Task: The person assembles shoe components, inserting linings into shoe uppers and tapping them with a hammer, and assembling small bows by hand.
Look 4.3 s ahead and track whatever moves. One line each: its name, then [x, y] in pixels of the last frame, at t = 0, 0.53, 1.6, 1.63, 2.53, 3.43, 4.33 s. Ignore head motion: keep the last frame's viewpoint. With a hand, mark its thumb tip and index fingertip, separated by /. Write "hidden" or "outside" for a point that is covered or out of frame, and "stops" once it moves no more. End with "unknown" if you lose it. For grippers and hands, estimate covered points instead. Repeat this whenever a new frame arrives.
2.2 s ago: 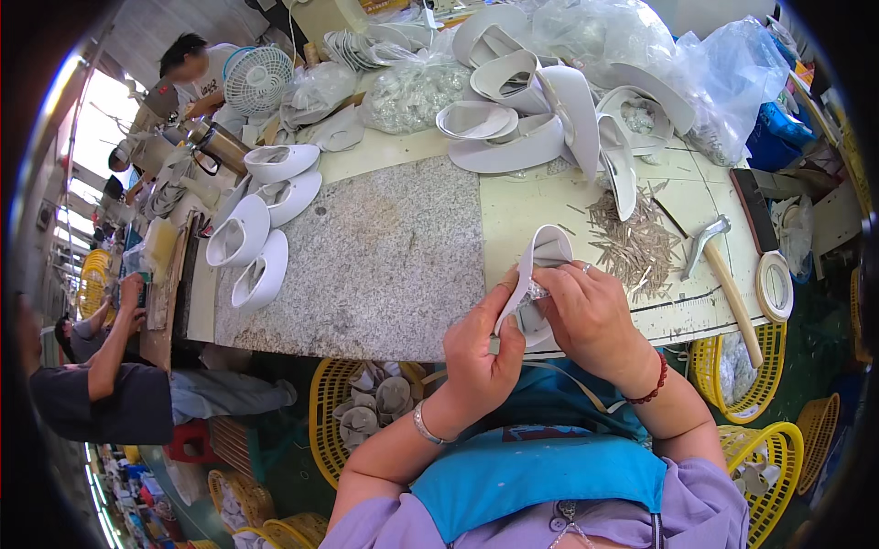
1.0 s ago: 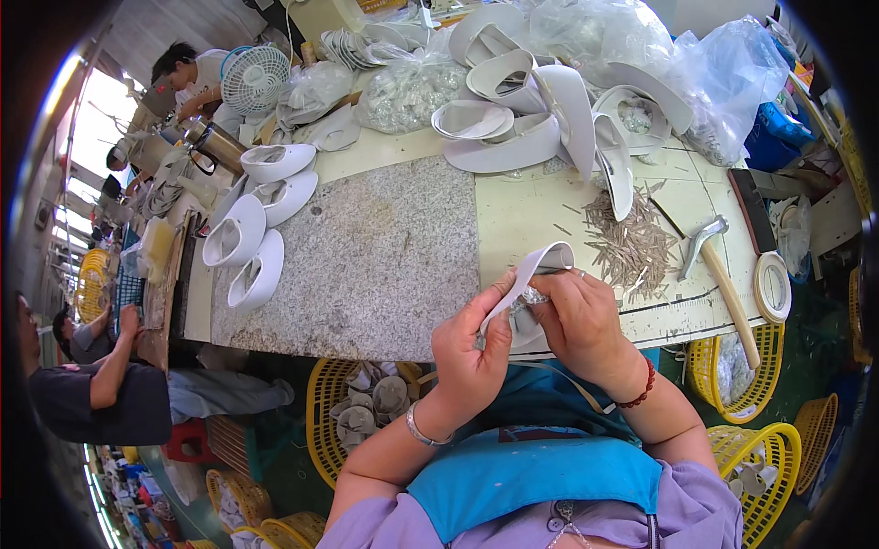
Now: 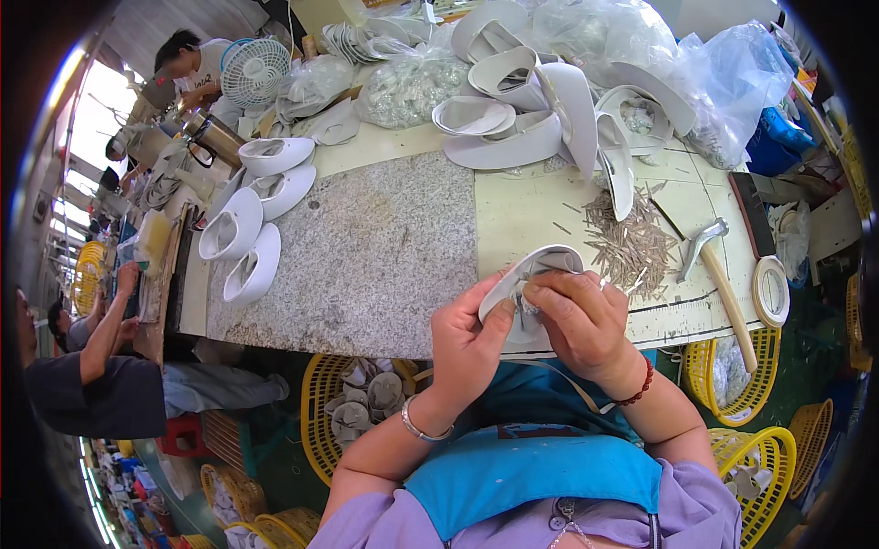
right hand: [541, 310]/[531, 286] [542, 301]/[538, 280] [521, 270]/[542, 264] [521, 268]/[545, 265] [533, 292]/[531, 272] [542, 290]/[541, 274] [537, 297]/[536, 283]

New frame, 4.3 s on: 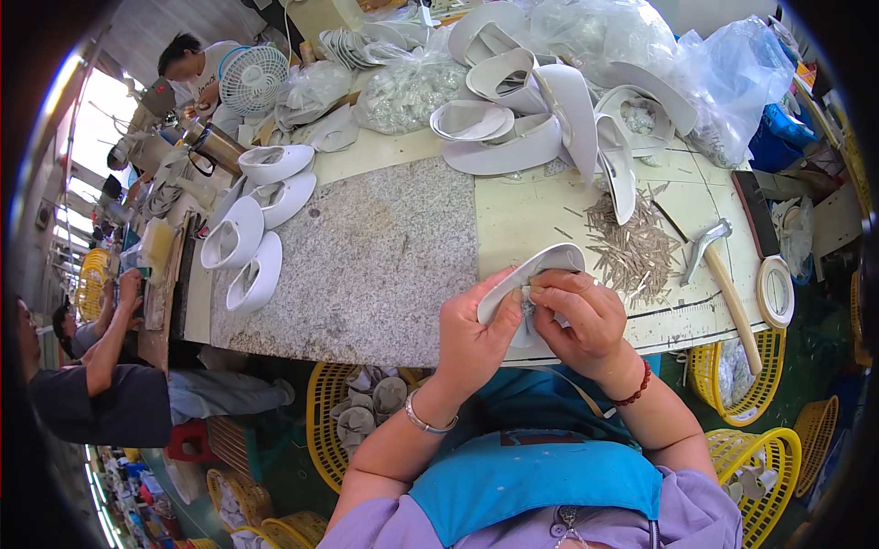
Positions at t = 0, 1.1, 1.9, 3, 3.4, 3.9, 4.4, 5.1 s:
white shoe upper with lining: [529, 288] [532, 291] [535, 296] [541, 288] [554, 300] [552, 319] [566, 337] [532, 321]
left hand: [520, 295]/[517, 268] [522, 299]/[519, 272] [530, 296]/[527, 279] [533, 302]/[536, 274] [535, 307]/[547, 275] [540, 319]/[540, 290] [547, 336]/[553, 311] [499, 325]/[511, 291]
right hand: [539, 304]/[538, 291] [549, 310]/[541, 289] [557, 309]/[553, 299] [563, 301]/[558, 289] [572, 309]/[573, 290] [569, 326]/[572, 319] [568, 329]/[581, 324] [534, 324]/[543, 306]

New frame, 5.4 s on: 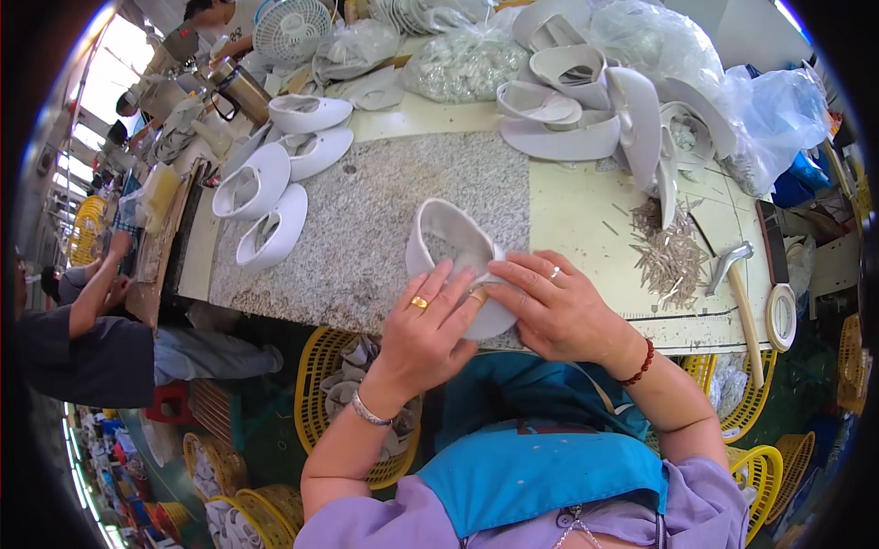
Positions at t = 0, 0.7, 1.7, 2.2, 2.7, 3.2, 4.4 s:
left hand: [465, 320]/[477, 292] [464, 325]/[460, 292] [481, 319]/[482, 286] [484, 314]/[485, 282] [484, 312]/[484, 278] [482, 312]/[485, 276] [471, 317]/[475, 286]
right hand: [524, 318]/[501, 296] [487, 295]/[486, 285] [501, 288]/[486, 274] [511, 278]/[493, 264] [513, 283]/[493, 261] [511, 285]/[491, 265] [507, 287]/[491, 264]

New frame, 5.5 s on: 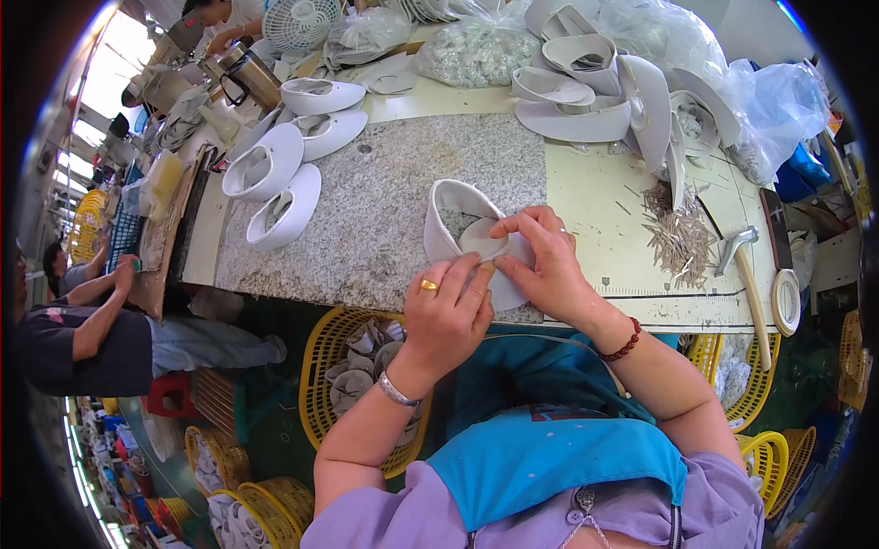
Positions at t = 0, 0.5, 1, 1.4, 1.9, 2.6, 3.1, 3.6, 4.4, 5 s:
white shoe upper with lining: [479, 240] [483, 242] [488, 239] [482, 238] [479, 237] [480, 236] [481, 239] [477, 243] [468, 251] [463, 252]
hammer with wooden handle: [749, 279] [750, 279] [773, 268] [565, 271] [542, 259] [589, 240] [581, 262] [557, 254] [553, 265] [547, 277]
left hand: [479, 293]/[488, 266] [478, 298]/[491, 267] [483, 293]/[487, 263] [487, 292]/[467, 239] [494, 287]/[459, 225] [490, 294]/[501, 247] [488, 304]/[501, 264] [483, 303]/[492, 269] [481, 308]/[489, 275] [481, 306]/[484, 276]
right hand: [507, 264]/[498, 234] [727, 271]/[736, 247] [757, 274]/[760, 263] [571, 293]/[561, 267] [554, 279]/[552, 254] [596, 267]/[591, 261] [584, 286]/[582, 262] [568, 277]/[575, 253] [578, 273]/[577, 247] [581, 266]/[577, 249]

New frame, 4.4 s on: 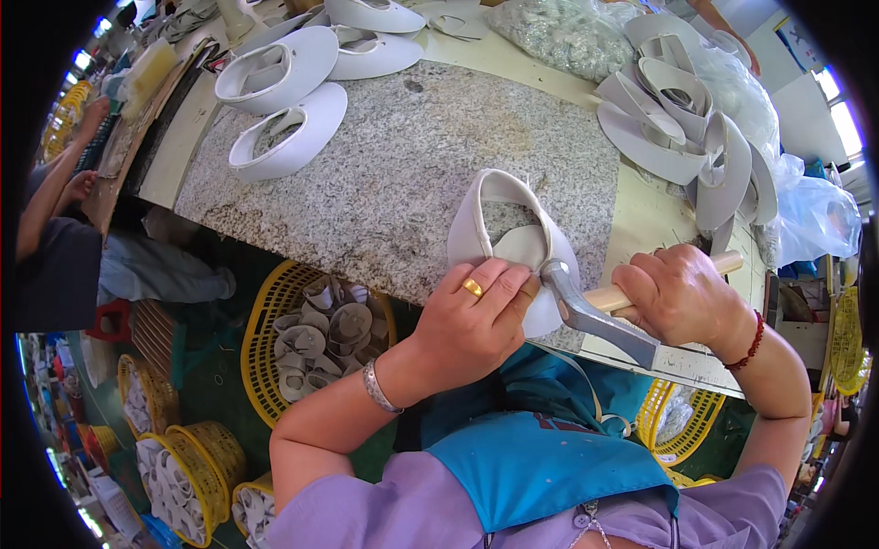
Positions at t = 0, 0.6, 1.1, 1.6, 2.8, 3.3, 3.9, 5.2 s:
hammer with wooden handle: [611, 298] [602, 308] [615, 281] [603, 309] [609, 281] [602, 281] [624, 246] [609, 303]
left hand: [508, 315]/[530, 283] [510, 314]/[526, 283] [500, 311]/[520, 284] [503, 315]/[522, 283] [498, 308]/[513, 287] stops
right hand: [622, 308]/[633, 284] [627, 302]/[633, 287] [612, 299]/[611, 277] [628, 299]/[636, 286] [609, 306]/[597, 282] [602, 305]/[609, 284] [610, 281]/[596, 249] [600, 320]/[598, 299]

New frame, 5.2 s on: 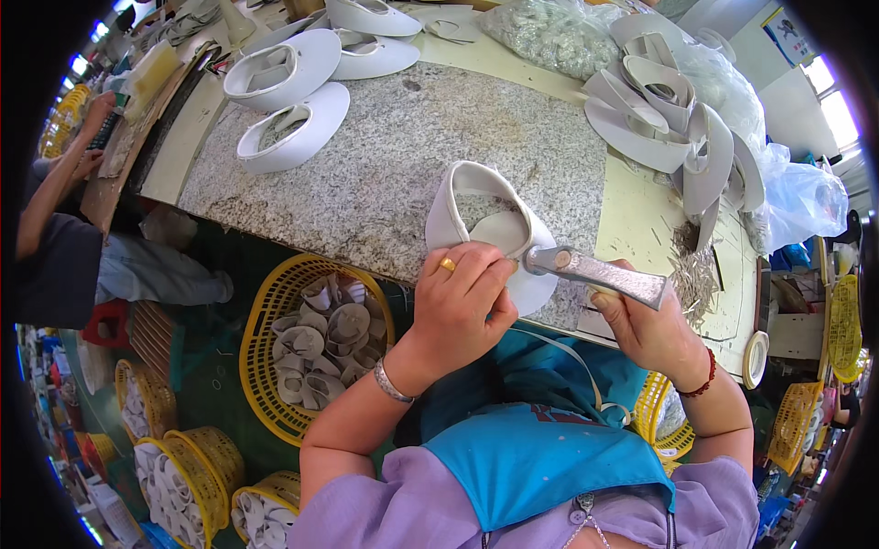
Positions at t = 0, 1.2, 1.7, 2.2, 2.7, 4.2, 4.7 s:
white shoe upper with lining: [490, 233] [496, 238] [496, 239] [496, 238] [497, 236] [340, 11] [340, 11]
hammer with wooden handle: [602, 283] [592, 272] [592, 268] [584, 265] [607, 250] [727, 323] [726, 325]
white shoe upper: [626, 100] [626, 100] [626, 100] [626, 100] [626, 100] [626, 100] [590, 71]
left hand: [494, 289]/[507, 266] [493, 292]/[514, 263] [491, 293]/[509, 271] [492, 283]/[498, 264] [490, 281]/[485, 242] [615, 150]/[631, 120] [572, 65]/[577, 52]
right hand: [594, 299]/[591, 280] [587, 293]/[583, 282] [586, 292]/[584, 278] [581, 290]/[578, 270] [592, 281]/[600, 263] [723, 318]/[733, 314] [721, 315]/[733, 308]

